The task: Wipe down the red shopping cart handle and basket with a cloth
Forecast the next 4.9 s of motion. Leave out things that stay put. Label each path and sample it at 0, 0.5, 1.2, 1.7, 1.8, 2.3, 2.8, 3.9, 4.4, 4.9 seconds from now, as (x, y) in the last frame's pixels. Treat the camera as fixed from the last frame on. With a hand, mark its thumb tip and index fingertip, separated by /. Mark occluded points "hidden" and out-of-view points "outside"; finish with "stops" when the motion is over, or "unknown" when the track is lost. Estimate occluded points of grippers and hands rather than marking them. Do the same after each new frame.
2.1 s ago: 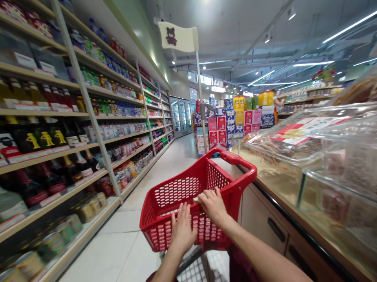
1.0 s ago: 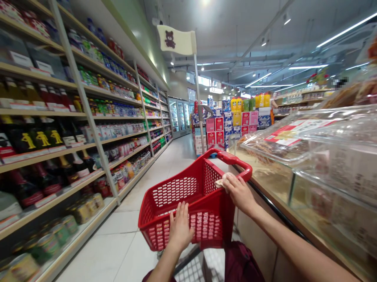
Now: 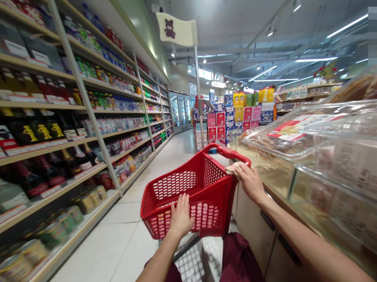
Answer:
small white cloth: (233, 168) (225, 171) (218, 183) (230, 185) (222, 183) (208, 200) (186, 220) (184, 222) (197, 214) (210, 193)
left hand: (189, 218)/(187, 195) (191, 218)/(187, 196) (187, 219)/(187, 198) (180, 219)/(181, 200) (179, 220)/(179, 201) (167, 224)/(167, 205) (153, 233)/(155, 212) (152, 232)/(156, 209) (169, 224)/(170, 202) (179, 220)/(180, 199)
right hand: (240, 176)/(231, 169) (229, 177)/(223, 171) (228, 187)/(219, 181) (240, 194)/(230, 186) (233, 194)/(225, 186) (218, 203)/(210, 198) (192, 220)/(184, 216) (186, 224)/(181, 222) (202, 217)/(194, 212) (221, 203)/(213, 194)

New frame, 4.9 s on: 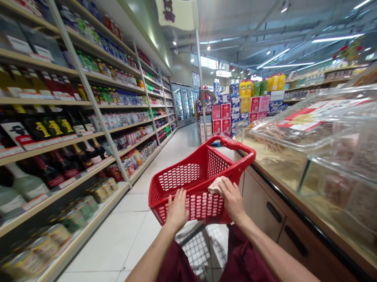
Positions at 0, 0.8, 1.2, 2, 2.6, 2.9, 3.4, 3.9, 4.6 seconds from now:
small white cloth: (216, 186) (240, 163) (248, 148) (239, 158) (225, 168) (229, 163) (231, 164) (201, 182) hidden
left hand: (185, 211)/(185, 191) (185, 210)/(187, 191) (177, 212)/(179, 191) (178, 214)/(179, 192) (177, 216)/(178, 193) (177, 217)/(178, 194) (168, 216)/(168, 196) (189, 221)/(184, 198) (189, 220)/(188, 200)
right hand: (226, 195)/(219, 187) (248, 179)/(240, 171) (257, 155)/(250, 148) (244, 164)/(235, 160) (232, 172)/(225, 167) (234, 170)/(227, 164) (239, 170)/(231, 163) (203, 185)/(200, 186) unknown

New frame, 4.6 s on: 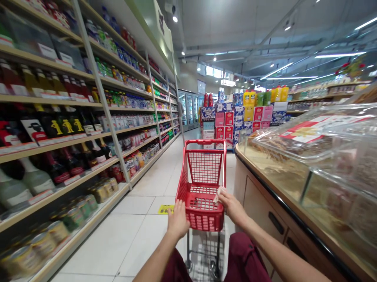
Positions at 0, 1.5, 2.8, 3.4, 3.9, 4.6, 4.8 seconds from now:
small white cloth: hidden (197, 201) (229, 210) (213, 207) (202, 218) (226, 202) (232, 221)
left hand: (190, 224)/(189, 203) (185, 222)/(191, 201) (189, 224)/(195, 204) (185, 223)/(193, 205) (185, 223)/(192, 205) (195, 217)/(198, 202) (194, 220)/(198, 203)

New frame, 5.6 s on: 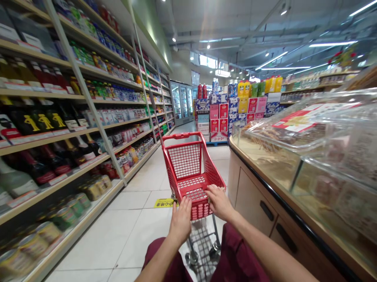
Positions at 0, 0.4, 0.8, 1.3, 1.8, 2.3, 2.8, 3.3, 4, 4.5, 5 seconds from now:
small white cloth: (209, 193) (199, 196) (204, 194) (215, 191) (217, 192) (206, 195) (201, 194) (211, 191) (200, 196) (223, 189) (214, 191)
right hand: (213, 200)/(206, 193) (206, 201)/(200, 198) (209, 201)/(204, 197) (211, 198)/(207, 194) (213, 196)/(209, 192) (208, 199)/(203, 195) (206, 203)/(200, 197) (209, 201)/(203, 195) (205, 204)/(199, 198) (218, 198)/(213, 191) (214, 200)/(208, 193)

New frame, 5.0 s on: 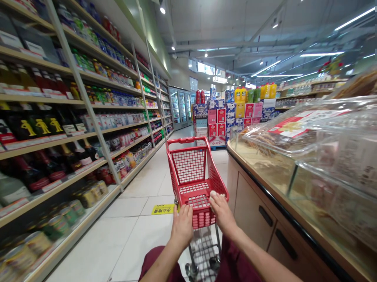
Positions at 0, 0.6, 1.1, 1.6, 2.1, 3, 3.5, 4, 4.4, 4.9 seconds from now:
red shopping cart: (196, 186) (194, 188) (189, 189) (184, 191) (185, 195) (189, 197) stops
small white cloth: (213, 196) (224, 195) (220, 202) (213, 193) (210, 191) (194, 189) (176, 188) (175, 188) (199, 187) (217, 187)
left hand: (191, 221)/(192, 207) (198, 221)/(199, 215) (196, 215)/(200, 196) (179, 211)/(182, 191) (177, 209)/(177, 190) (175, 208)/(174, 190) (135, 202)/(138, 182) (139, 204)/(143, 185) (154, 203)/(158, 186) (163, 204)/(165, 185)
right hand: (214, 206)/(207, 198) (225, 200)/(220, 195) (227, 212)/(217, 204) (219, 201)/(211, 194) (215, 200)/(209, 192) (199, 197)/(192, 189) (177, 195)/(170, 187) (172, 194)/(167, 186) (193, 194)/(188, 187) (215, 195)/(208, 187)

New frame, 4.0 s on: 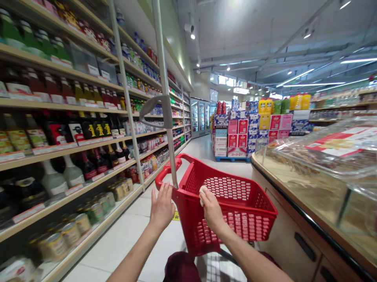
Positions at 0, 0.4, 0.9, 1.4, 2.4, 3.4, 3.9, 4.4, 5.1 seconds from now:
small white cloth: (203, 193) (225, 196) (244, 199) (261, 203) (273, 208) (266, 207) (269, 212) (270, 206) (242, 202)
left hand: (172, 202)/(175, 185) (183, 204)/(186, 189) (191, 206)/(193, 188) (196, 209)/(197, 191) (199, 213)/(199, 193) (200, 214)/(200, 193) unknown
right hand: (200, 199)/(195, 190) (219, 202)/(214, 194) (242, 207)/(234, 198) (265, 218)/(255, 203) (275, 221)/(263, 207) (274, 222)/(262, 206) (274, 210)/(267, 208) (276, 213)/(267, 203) (253, 212)/(242, 201)

